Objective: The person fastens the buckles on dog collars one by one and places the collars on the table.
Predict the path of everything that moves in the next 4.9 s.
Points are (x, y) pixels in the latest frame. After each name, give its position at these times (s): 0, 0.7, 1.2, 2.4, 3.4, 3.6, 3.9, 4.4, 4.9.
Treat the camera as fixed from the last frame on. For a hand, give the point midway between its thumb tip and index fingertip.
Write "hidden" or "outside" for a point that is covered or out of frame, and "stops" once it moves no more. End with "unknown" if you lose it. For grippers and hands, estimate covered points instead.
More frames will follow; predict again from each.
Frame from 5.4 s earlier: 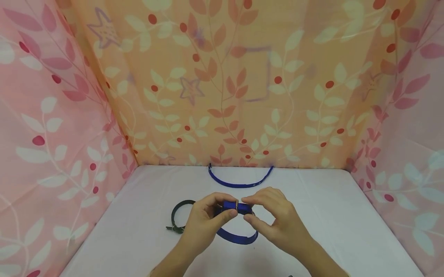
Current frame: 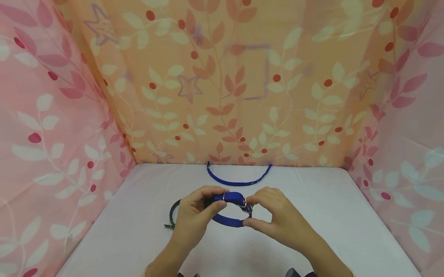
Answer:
blue dog collar with metal buckle: (228, 209) (239, 194) (242, 206) (240, 185) (238, 190) (237, 192) (238, 194) (238, 198) (238, 202)
left hand: (225, 198) (219, 188) (223, 196) (219, 187) (221, 192) (221, 194) (221, 196) (222, 201) (222, 204)
right hand: (243, 216) (256, 208) (254, 213) (256, 187) (249, 193) (248, 194) (248, 195) (247, 199) (247, 204)

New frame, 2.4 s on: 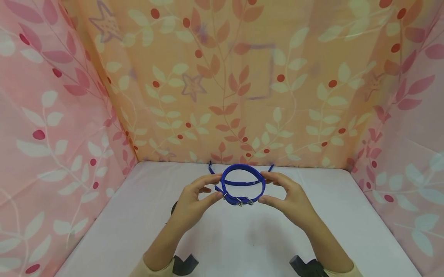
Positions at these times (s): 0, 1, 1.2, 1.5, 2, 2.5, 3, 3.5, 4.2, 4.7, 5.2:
blue dog collar with metal buckle: (243, 185) (240, 190) (239, 192) (240, 193) (239, 198) (239, 202) (240, 209) stops
left hand: (222, 187) (223, 192) (223, 193) (224, 195) (224, 200) (224, 204) (225, 211) (225, 212) (218, 189) (209, 172) (208, 168)
right hand: (259, 187) (252, 193) (251, 194) (251, 195) (249, 200) (249, 204) (250, 210) (250, 211) (264, 184) (271, 166) (272, 168)

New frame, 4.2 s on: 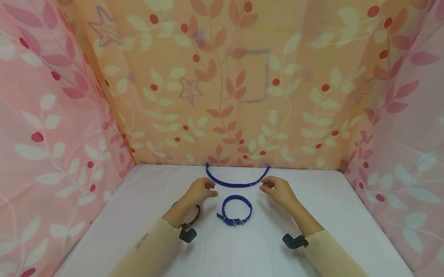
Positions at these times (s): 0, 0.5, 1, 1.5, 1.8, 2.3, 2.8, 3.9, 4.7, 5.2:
blue padded dog collar with metal buckle: (238, 182) (238, 182) (237, 182) (237, 182) (237, 184) (238, 187) (239, 183) (252, 209) (251, 214) (247, 214)
left hand: (216, 190) (207, 174) (205, 170) (209, 173) (208, 174) (211, 168) (209, 157) (222, 188) (224, 189) (227, 189)
right hand: (261, 185) (267, 167) (268, 169) (265, 175) (265, 172) (264, 167) (267, 163) (261, 189) (253, 196) (248, 199)

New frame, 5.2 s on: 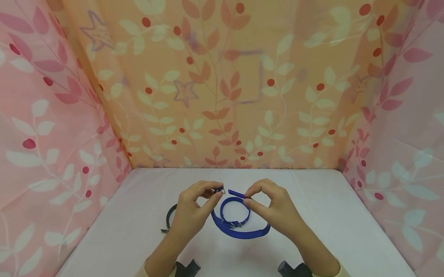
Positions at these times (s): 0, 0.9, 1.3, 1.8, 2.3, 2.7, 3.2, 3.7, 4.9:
blue padded dog collar with metal buckle: (241, 216) (241, 218) (237, 216) (240, 214) (232, 219) (235, 235) (240, 231) (234, 213) (236, 219)
left hand: (221, 191) (227, 201) (229, 211) (228, 207) (232, 213) (232, 210) (235, 212) (221, 199) (238, 209)
right hand: (244, 201) (243, 209) (238, 215) (238, 207) (234, 211) (236, 206) (237, 204) (239, 209) (253, 195)

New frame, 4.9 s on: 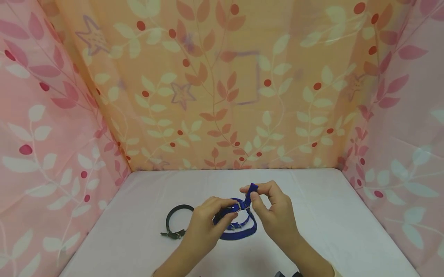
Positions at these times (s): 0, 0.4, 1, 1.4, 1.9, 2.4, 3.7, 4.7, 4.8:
blue padded dog collar with metal buckle: (235, 220) (234, 230) (223, 215) (219, 217) (226, 218) (229, 207) (226, 218) stops
left hand: (237, 210) (237, 216) (228, 206) (230, 208) (225, 207) (208, 197) (205, 194) (227, 206) (226, 206)
right hand: (252, 196) (261, 188) (244, 205) (237, 212) (235, 215) (239, 210) (234, 213) (237, 208) (238, 208)

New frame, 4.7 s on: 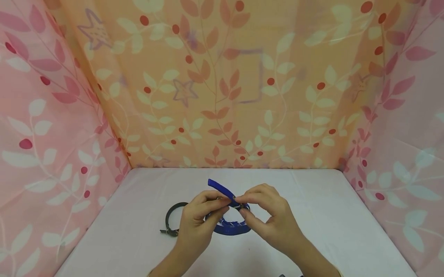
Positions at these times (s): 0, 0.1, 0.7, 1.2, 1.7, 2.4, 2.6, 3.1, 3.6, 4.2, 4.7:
blue padded dog collar with metal buckle: (228, 216) (228, 218) (229, 218) (229, 218) (223, 220) (227, 223) (222, 212) (231, 202) (236, 198) (240, 209) (247, 200)
left hand: (228, 206) (227, 205) (234, 208) (232, 210) (233, 212) (228, 209) (218, 202) (210, 198) (217, 190) (222, 202) (223, 199)
right hand: (239, 208) (239, 207) (243, 202) (242, 204) (243, 213) (238, 213) (239, 213) (251, 205) (253, 208) (252, 209) (257, 199)

